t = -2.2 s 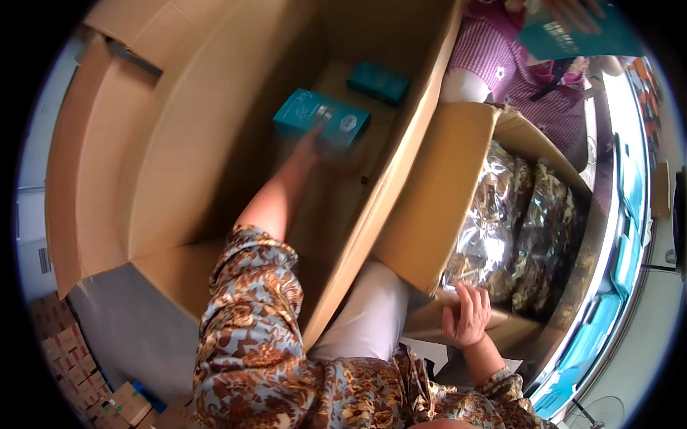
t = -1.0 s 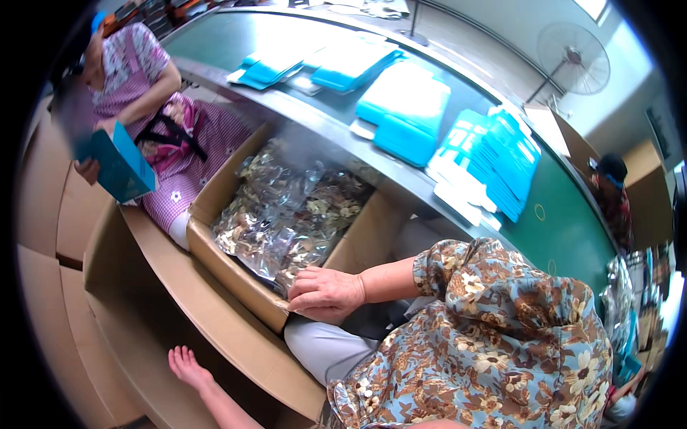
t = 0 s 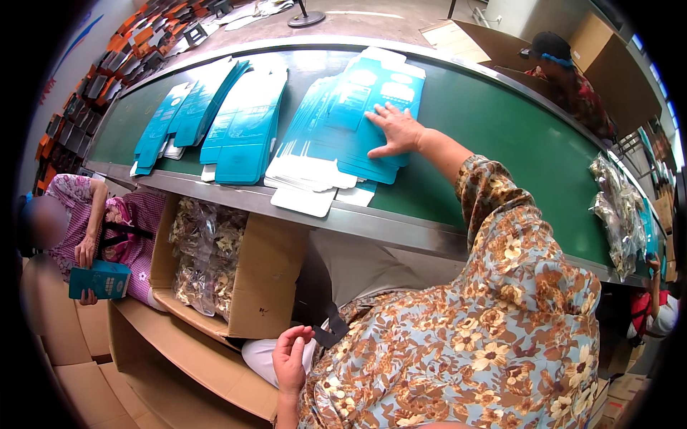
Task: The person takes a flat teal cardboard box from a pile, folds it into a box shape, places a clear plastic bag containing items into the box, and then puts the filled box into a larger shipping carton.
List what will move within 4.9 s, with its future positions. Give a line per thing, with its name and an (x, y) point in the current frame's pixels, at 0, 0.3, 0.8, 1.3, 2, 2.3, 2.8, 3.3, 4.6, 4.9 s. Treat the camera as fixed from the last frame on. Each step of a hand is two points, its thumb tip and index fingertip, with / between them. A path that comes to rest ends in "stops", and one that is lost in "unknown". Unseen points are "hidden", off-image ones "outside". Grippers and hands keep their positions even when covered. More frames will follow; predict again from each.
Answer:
teal cardboard box: (383, 107) (380, 110) (310, 94) (277, 288) (284, 284) (308, 279) (277, 302) (213, 334) (193, 407) (195, 398)
left hand: (299, 338)/(301, 328) (308, 322)/(311, 310) (273, 243)/(252, 210) (214, 285)/(211, 276) (242, 298)/(236, 285) (269, 292)/(251, 272) (284, 348)/(241, 300) (247, 344)/(179, 333) (202, 413)/(176, 414) (226, 417)/(197, 403)
right hand: (372, 162)/(367, 112) (367, 171)/(355, 144) (448, 122)/(432, 123) (315, 254)/(313, 253) (289, 294)/(284, 283) (289, 293)/(286, 286) (265, 315)/(263, 314) (252, 276)/(238, 270) (209, 368)/(179, 360) (222, 362)/(192, 354)

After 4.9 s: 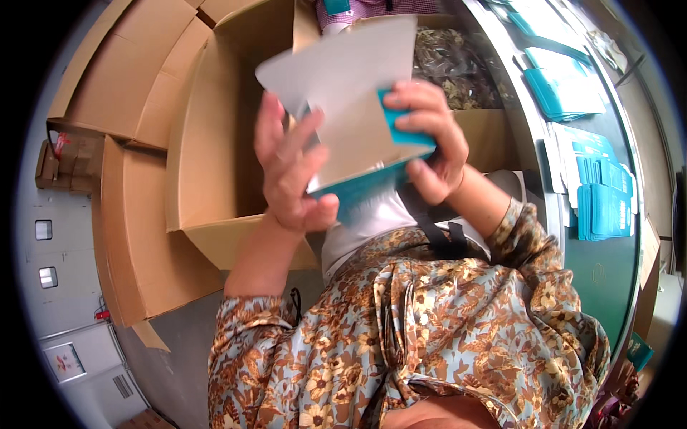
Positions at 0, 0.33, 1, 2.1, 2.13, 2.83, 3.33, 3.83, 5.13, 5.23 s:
teal cardboard box: (354, 150) (391, 180) (381, 169) (383, 168) (383, 169) (384, 173) (402, 176) (400, 176) (398, 176) (393, 166)
left hand: (334, 199)/(324, 147) (352, 207)/(369, 185) (344, 141)/(345, 131) (362, 157)/(356, 125) (361, 156)/(357, 125) (377, 167)/(369, 130) (383, 175)/(386, 132) (385, 173)/(392, 144) (374, 162)/(368, 122) (358, 170)/(349, 121)
right hand: (413, 165)/(406, 121) (431, 216)/(426, 187) (430, 138)/(426, 116) (408, 157)/(394, 123) (407, 156)/(393, 122) (420, 161)/(400, 147) (427, 175)/(413, 163) (425, 180)/(414, 164) (415, 196)/(400, 153) (444, 172)/(433, 127)

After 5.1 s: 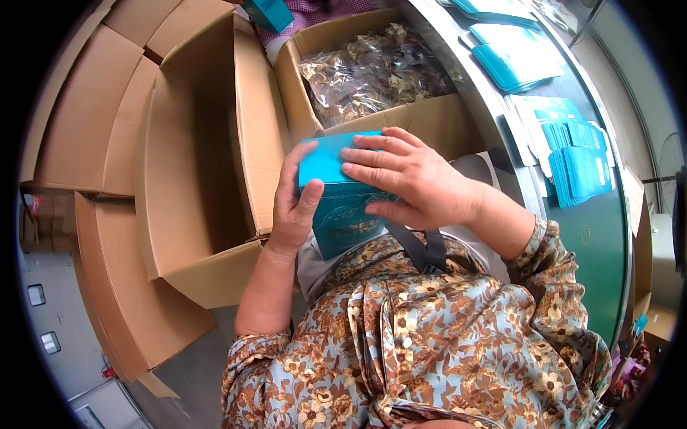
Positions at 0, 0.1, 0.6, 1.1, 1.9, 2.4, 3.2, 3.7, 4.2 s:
teal cardboard box: (348, 193) (337, 184) (386, 115) (369, 149) (285, 177) (289, 216) (324, 178) (344, 159) (349, 174)
clear plastic bag of dried goods: hidden hidden hidden hidden (417, 55) (401, 54) (452, 158) (488, 134) (411, 161)
left hand: (318, 183)/(306, 142) (301, 198)/(286, 146) (358, 289)/(310, 220) (371, 217)/(323, 145) (284, 239)/(275, 212) (305, 271)/(279, 242) (326, 220)/(286, 181) (341, 193)/(295, 153) (355, 199)/(311, 152)
right hand: (371, 210)/(345, 168) (394, 179)/(372, 131) (474, 152)/(406, 117) (440, 177)/(433, 114) (365, 145)/(364, 103) (414, 58)/(423, 39) (489, 112)/(477, 114) (542, 176)/(560, 133) (454, 132)/(435, 113)

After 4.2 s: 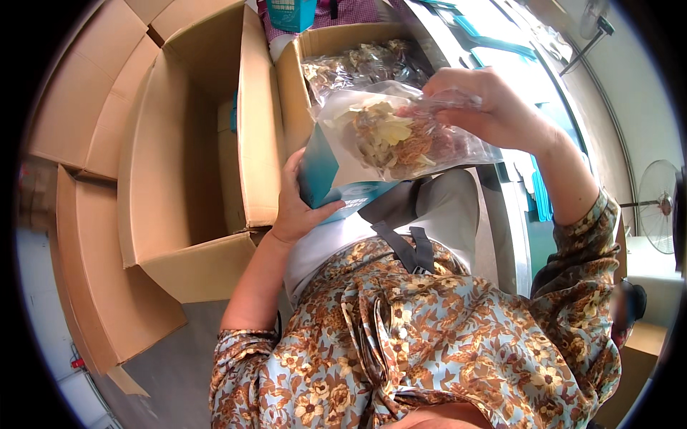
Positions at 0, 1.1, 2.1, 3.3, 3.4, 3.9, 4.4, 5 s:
teal cardboard box: (338, 177) (354, 185) (358, 183) (322, 175) (327, 171) (326, 173) (336, 178) (331, 177)
clear plastic bag of dried goods: (399, 134) (375, 161) hidden (324, 181) (328, 177) hidden hidden hidden
left hand: (341, 205)/(304, 148) (348, 211)/(317, 156) (350, 222)/(324, 163) (326, 217)/(283, 172) (325, 218)/(283, 172) (311, 200)/(307, 165) (298, 189)/(300, 158) (312, 182)/(310, 165)
right hand: (442, 114)/(424, 94) (399, 149)/(366, 148) (335, 206)/(329, 196) (420, 159)/(411, 133) (416, 181)/(408, 127) (366, 164)/(342, 153) (362, 153)/(365, 119) (360, 174)/(342, 149)

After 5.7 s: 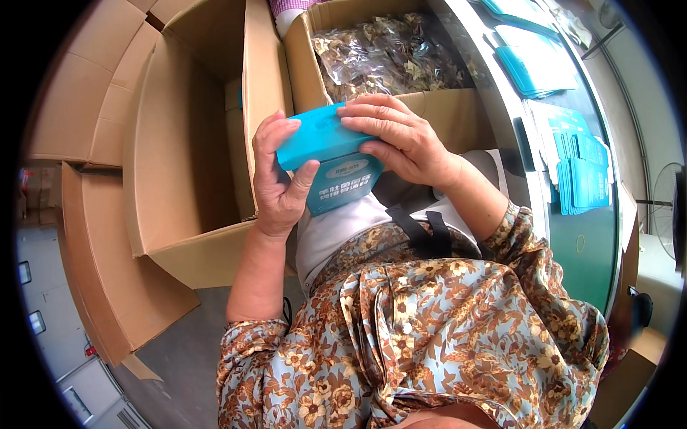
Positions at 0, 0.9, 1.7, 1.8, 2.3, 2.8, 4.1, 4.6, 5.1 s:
teal cardboard box: (335, 159) (332, 156) (332, 157) (331, 157) (325, 162) (336, 160) (165, 95) (206, 160) (215, 158)
left hand: (319, 163)/(297, 127) (322, 175)/(283, 123) (317, 172)/(303, 139) (315, 174)/(303, 141) (320, 176)/(304, 139) (318, 178)/(302, 138) (135, 122)/(123, 126) (191, 170)/(180, 187) (208, 164)/(207, 168)
right hand: (360, 152)/(344, 121) (370, 141)/(352, 124) (374, 149)/(351, 136) (373, 156)/(341, 146) (359, 167)/(313, 168) (356, 195)/(314, 166) (405, 79)/(394, 57) (425, 170)/(411, 139) (439, 192)/(429, 154)

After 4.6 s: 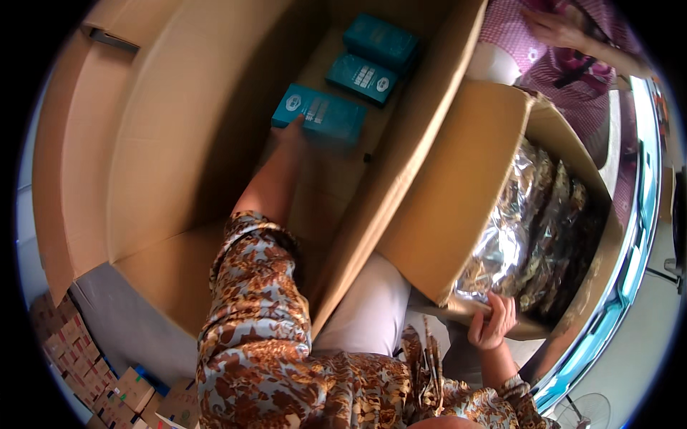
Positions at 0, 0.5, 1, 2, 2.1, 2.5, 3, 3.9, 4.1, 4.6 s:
teal cardboard box: hidden hidden hidden (577, 394) (578, 394) outside outside (413, 342) (413, 353) (434, 373)
left hand: (300, 115)/(277, 117) (320, 122)/(313, 121) (279, 153)/(283, 149) (437, 401)/(447, 402) (436, 403)/(447, 404) (473, 419)/(490, 422) (537, 423)/(545, 410) (433, 312)/(435, 303) (429, 348)/(448, 316) (407, 381)/(456, 353)
right hand: (480, 314)/(490, 296) (480, 349)/(492, 324) (465, 337)/(477, 323) (579, 368)/(582, 370) (580, 372)/(580, 372) unknown

